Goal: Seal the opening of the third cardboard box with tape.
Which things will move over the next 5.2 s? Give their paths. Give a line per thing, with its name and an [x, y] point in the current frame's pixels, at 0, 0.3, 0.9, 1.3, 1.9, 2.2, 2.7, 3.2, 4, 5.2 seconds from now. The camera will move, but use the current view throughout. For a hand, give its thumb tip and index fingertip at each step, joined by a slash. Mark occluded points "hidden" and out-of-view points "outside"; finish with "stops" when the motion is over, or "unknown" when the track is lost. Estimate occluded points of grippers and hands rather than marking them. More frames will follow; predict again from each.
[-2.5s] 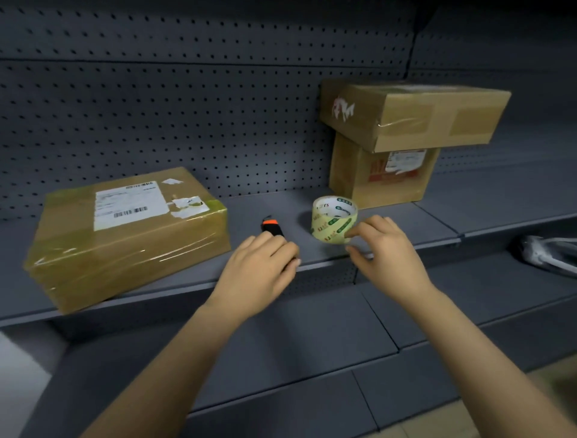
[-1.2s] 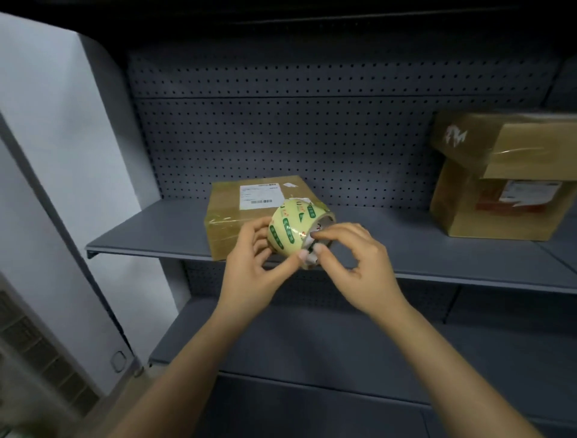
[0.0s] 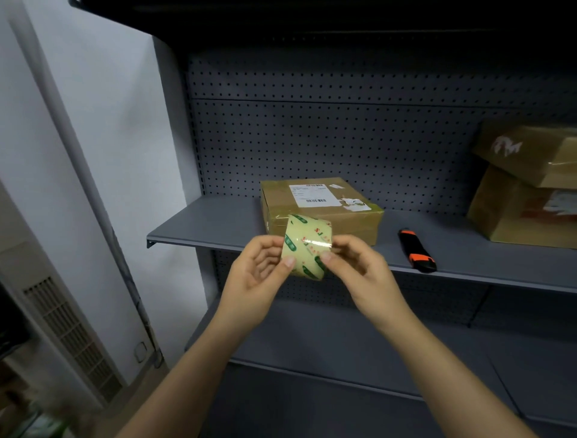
roll of clear tape with green print: [307, 246] [314, 237] [324, 253] [319, 261] [296, 286] [308, 272] [300, 263] [315, 268] [293, 250] [285, 248]
left hand: [294, 259]/[289, 246] [303, 250]/[298, 233] [312, 255]/[315, 247] [306, 255]/[313, 248] [285, 256]/[294, 259] [277, 251]/[282, 245] [297, 261]/[301, 255] [321, 263]/[313, 264] [288, 228]/[287, 246] [281, 223]/[278, 243]
right hand: [319, 259]/[317, 246] [327, 259]/[326, 250] [318, 237]/[319, 218] [323, 236]/[322, 236] [319, 271]/[303, 244] [317, 267]/[321, 246] [311, 256]/[317, 241] [313, 243]/[314, 245] [287, 203]/[289, 205] [274, 201]/[278, 203]

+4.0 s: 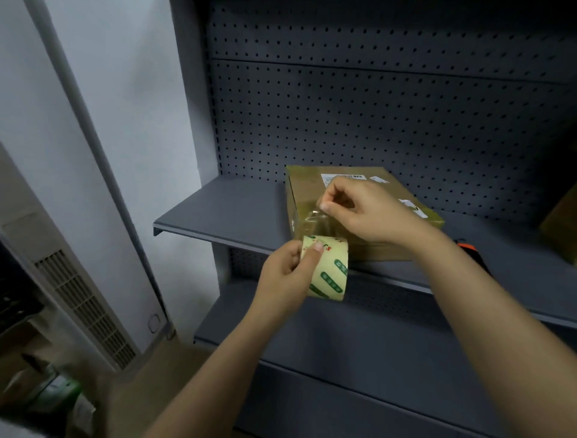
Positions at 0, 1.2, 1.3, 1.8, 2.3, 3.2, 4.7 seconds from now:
roll of clear tape with green print: [325, 267] [315, 263] [314, 263] [310, 263] [309, 269] [341, 268] [341, 279]
black and orange utility knife: [472, 256] [472, 256] [472, 256] [472, 256] [472, 256] [467, 255] [379, 253]
left hand: [321, 240]/[316, 259] [311, 228]/[306, 253] [310, 229]/[304, 254] [309, 224]/[302, 257] [308, 237]/[312, 250] [336, 235]/[317, 232] [322, 244]/[324, 249]
right hand: [321, 205]/[324, 207] [304, 197]/[308, 199] [303, 199]/[307, 201] [321, 189]/[315, 183] [309, 218]/[301, 206] [458, 248]/[462, 243] [374, 257]/[369, 245]

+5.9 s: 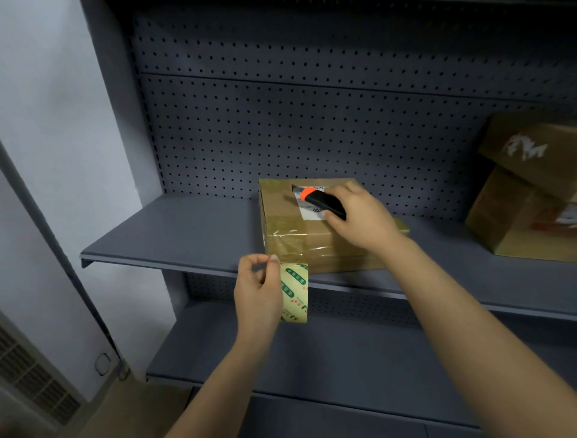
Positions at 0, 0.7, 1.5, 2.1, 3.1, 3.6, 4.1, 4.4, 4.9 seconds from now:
roll of clear tape with green print: [290, 292] [289, 313] [272, 306] [262, 292] [177, 230] [203, 225] [216, 228] [202, 225] [202, 225]
strip of clear tape: [290, 246] [290, 246] [290, 246] [281, 265] [314, 157] [234, 209] [239, 207] [235, 208] [247, 210]
left hand: [274, 255]/[273, 261] [270, 276]/[274, 278] [254, 276]/[256, 276] [257, 271]/[253, 275] [191, 197]/[172, 220] [216, 192]/[198, 216] [231, 221]/[222, 218] [248, 212]/[247, 233] [258, 216]/[244, 237]
right hand: [325, 208]/[326, 190] [285, 241]/[280, 227] [276, 247]/[272, 231] [269, 256]/[274, 263] [354, 153]/[346, 165] [274, 197]/[280, 214] [277, 200]/[282, 216] [277, 201]/[282, 216] [281, 203]/[291, 217]

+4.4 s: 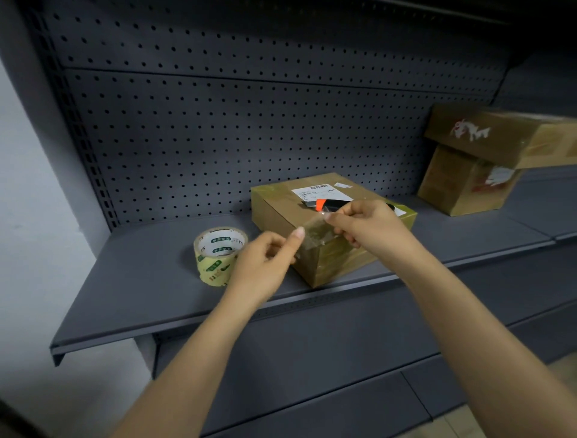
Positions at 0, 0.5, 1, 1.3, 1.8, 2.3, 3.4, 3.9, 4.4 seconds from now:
strip of clear tape: [313, 230] [313, 229] [311, 237] [318, 238] [312, 239] [316, 248] [321, 243] [308, 245] hidden
left hand: [300, 230]/[294, 252] [299, 231]/[293, 257] [300, 239]/[293, 264] [304, 238]/[291, 267] [297, 247]/[293, 226] [333, 277]/[296, 241] [316, 251]/[319, 232] [261, 254]/[255, 236] [239, 267]/[230, 258]
right hand: [323, 211]/[332, 226] [323, 213]/[332, 225] [321, 226]/[337, 228] [332, 220]/[346, 219] [333, 231]/[320, 221] [339, 245]/[318, 227] [332, 250]/[325, 230] [318, 248]/[311, 241] [276, 247]/[271, 227]

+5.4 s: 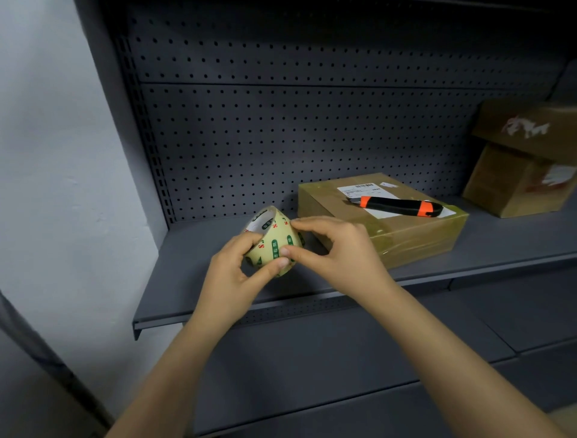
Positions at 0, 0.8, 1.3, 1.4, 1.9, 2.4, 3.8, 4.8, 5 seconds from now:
roll of clear tape with green print: [272, 240] [286, 231] [299, 230] [299, 230] [297, 235] [296, 237] [296, 239] [295, 244] [292, 239]
left hand: [289, 258]/[275, 250] [282, 241]/[284, 233] [296, 240]/[294, 231] [295, 240]/[294, 231] [290, 235]/[292, 225] [293, 239]/[292, 229] [291, 249]/[290, 236] [288, 252]/[287, 241] [286, 248]/[286, 235]
right hand: [282, 250]/[291, 219] [295, 253]/[304, 213] [306, 231]/[306, 232] [309, 235]/[306, 231] [311, 239]/[304, 227] [318, 242]/[303, 236] [315, 241]/[306, 243] [315, 251]/[302, 249] [311, 236]/[305, 244]

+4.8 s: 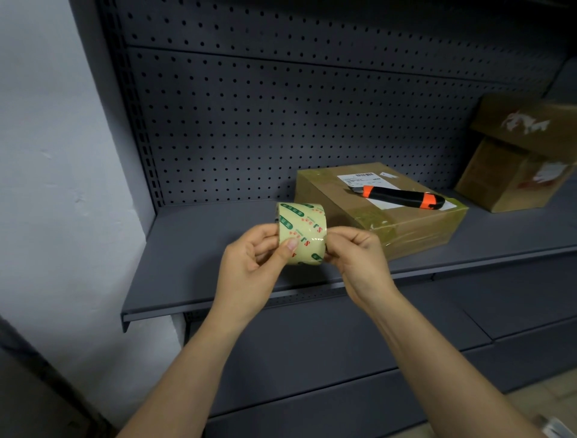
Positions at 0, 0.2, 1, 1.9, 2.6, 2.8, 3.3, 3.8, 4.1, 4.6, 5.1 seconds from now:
roll of clear tape with green print: [301, 233] [299, 228] [333, 229] [382, 252] [398, 262] [403, 258] [367, 250] [339, 245] [317, 242] [302, 247] [331, 278]
left hand: [294, 242]/[293, 229] [292, 238]/[292, 224] [331, 241]/[326, 227] [391, 268]/[371, 252] [411, 281]/[391, 265] [413, 276]/[389, 258] [363, 265]/[358, 249] [336, 259]/[327, 243] [314, 256]/[307, 240] [302, 258]/[287, 241] [339, 254]/[331, 262]
right hand: [321, 242]/[308, 238] [319, 226]/[311, 234] [347, 231]/[349, 238] [385, 249]/[394, 256] [398, 262]/[413, 274] [411, 250]/[403, 262] [393, 247]/[366, 249] [354, 243]/[354, 253] [340, 250]/[327, 255] [319, 237]/[317, 260] [342, 251]/[345, 274]

